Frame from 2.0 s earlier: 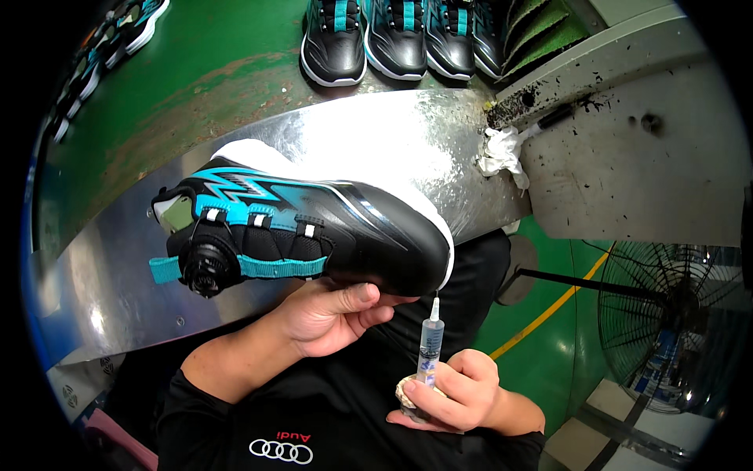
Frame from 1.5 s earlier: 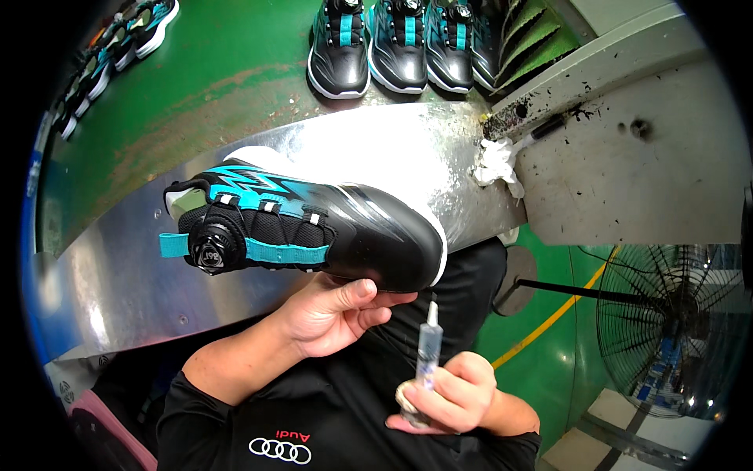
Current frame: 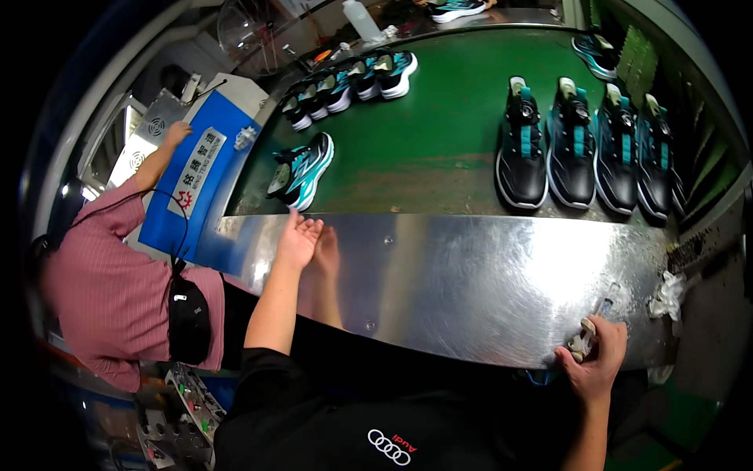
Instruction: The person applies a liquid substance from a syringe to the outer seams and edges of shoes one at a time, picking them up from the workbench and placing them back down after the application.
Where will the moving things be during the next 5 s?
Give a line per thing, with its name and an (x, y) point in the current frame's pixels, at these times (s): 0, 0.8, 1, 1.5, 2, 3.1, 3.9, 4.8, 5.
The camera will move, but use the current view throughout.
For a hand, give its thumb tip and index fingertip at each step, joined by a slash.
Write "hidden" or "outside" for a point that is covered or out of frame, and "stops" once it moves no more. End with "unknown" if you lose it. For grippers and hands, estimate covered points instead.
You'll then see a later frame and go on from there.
clear syringe with wrapped plunger: (597, 320) (602, 311) (591, 301) (591, 301) (604, 317) (551, 339) (480, 316) (498, 318) (502, 320)
black and teal sneaker: (302, 172) (302, 172) (302, 172) (372, 223) (382, 223) (474, 308) (451, 316) (462, 312) (462, 310)
left hand: (293, 209)/(306, 215) (282, 202)/(293, 200) (351, 227)/(359, 223) (351, 285)/(358, 284) (348, 183)/(363, 186) (421, 284)/(445, 221) (423, 314)/(439, 245) (421, 308)/(437, 234) (416, 299)/(433, 228)
right hand: (556, 348)/(590, 322) (550, 338)/(583, 311) (544, 338)/(581, 309) (546, 336)/(581, 305) (566, 347)/(601, 309) (633, 460)/(571, 360) (550, 439)/(505, 329) (579, 440)/(520, 342) (580, 438)/(521, 345)

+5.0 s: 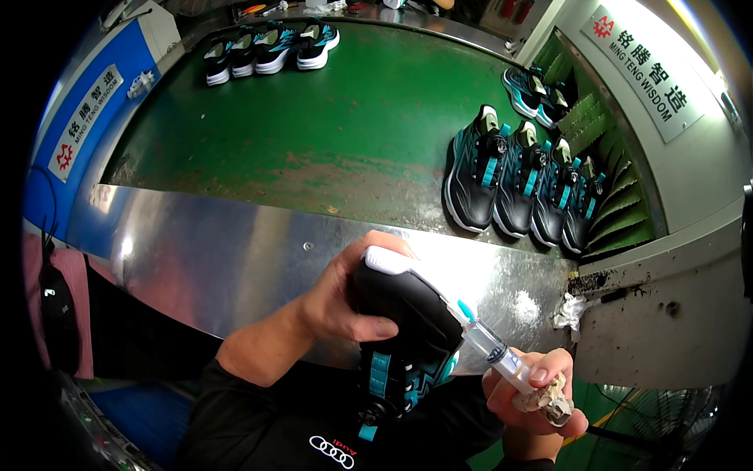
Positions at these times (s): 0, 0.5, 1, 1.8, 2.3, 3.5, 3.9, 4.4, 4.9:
clear syringe with wrapped plunger: (502, 359) (495, 354) (478, 358) (461, 396) (454, 398) (439, 379) (443, 386) (452, 420) (494, 455)
black and teal sneaker: (407, 333) (411, 310) (407, 294) (400, 295) (382, 298) (325, 320) (374, 333) (390, 329) (418, 342)
left hand: (390, 337)/(407, 256) (375, 295)/(393, 221) (365, 256)/(392, 210) (345, 212)/(387, 206) (341, 196)/(372, 198) (243, 318)/(253, 299) (305, 394)/(316, 350) (336, 417)/(365, 374) (401, 417)/(428, 402)
right hand: (589, 428)/(532, 380) (556, 432)/(515, 370) (530, 433)/(493, 375) (501, 463)/(473, 414) (487, 463)/(465, 417) (442, 444)/(445, 397) (446, 458)/(447, 407) outside/(457, 442) outside

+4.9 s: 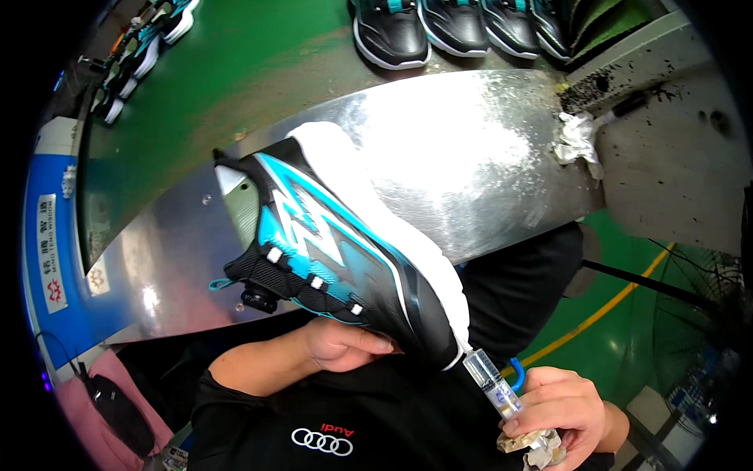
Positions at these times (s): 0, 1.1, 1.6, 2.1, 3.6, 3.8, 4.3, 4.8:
clear syringe with wrapped plunger: (498, 391) (515, 361) (503, 356) (558, 329) (493, 171) (496, 169) (502, 164) (504, 165)
black and teal sneaker: (344, 247) (385, 210) (387, 204) (371, 214) (357, 16) stops
left hand: (375, 346)/(407, 316) (445, 287)/(467, 262) (454, 279)/(483, 246) (421, 307)/(450, 281) (287, 133)/(296, 142) (313, 152)/(306, 159) (310, 150)/(305, 159) (188, 452)/(200, 445)
right hand: outside/(506, 438) (472, 424)/(493, 395) (470, 391)/(478, 378) (486, 385)/(524, 365) (458, 227)/(481, 187) (460, 224)/(484, 184) (463, 216)/(491, 177) (466, 213)/(497, 173)

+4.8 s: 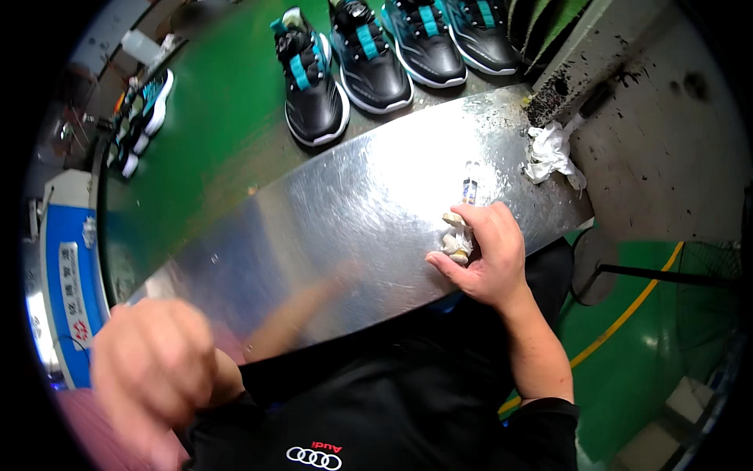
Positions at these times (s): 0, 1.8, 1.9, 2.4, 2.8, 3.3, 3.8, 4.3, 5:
clear syringe with wrapped plunger: (467, 200) (473, 200) (473, 200) (476, 192) (489, 191) (489, 186) (477, 190) (499, 201) (474, 216)
left hand: (174, 428)/(183, 428) (302, 206)/(303, 201) (304, 208)/(304, 203) (319, 203)/(317, 196) (328, 200)/(327, 196) (322, 198)/(315, 195) (317, 200)/(310, 201) (318, 201)/(320, 197) (324, 203)/(321, 202)
right hand: (436, 253)/(459, 210) (441, 254)/(463, 213) (442, 253)/(465, 213) (457, 242)/(474, 204) (469, 226)/(483, 195) (475, 221)/(483, 195) (456, 241)/(473, 204) (467, 251)/(494, 209) (459, 272)/(480, 213)

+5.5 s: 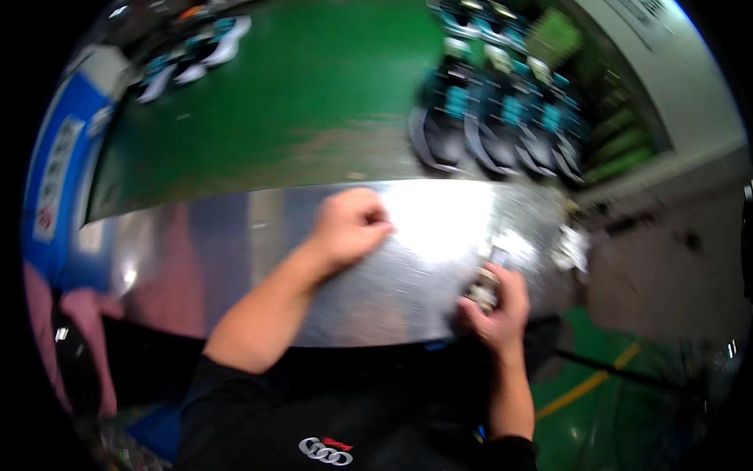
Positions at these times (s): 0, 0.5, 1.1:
left hand: (386, 226)/(382, 221) (364, 208)/(358, 216) (358, 197)/(365, 195)

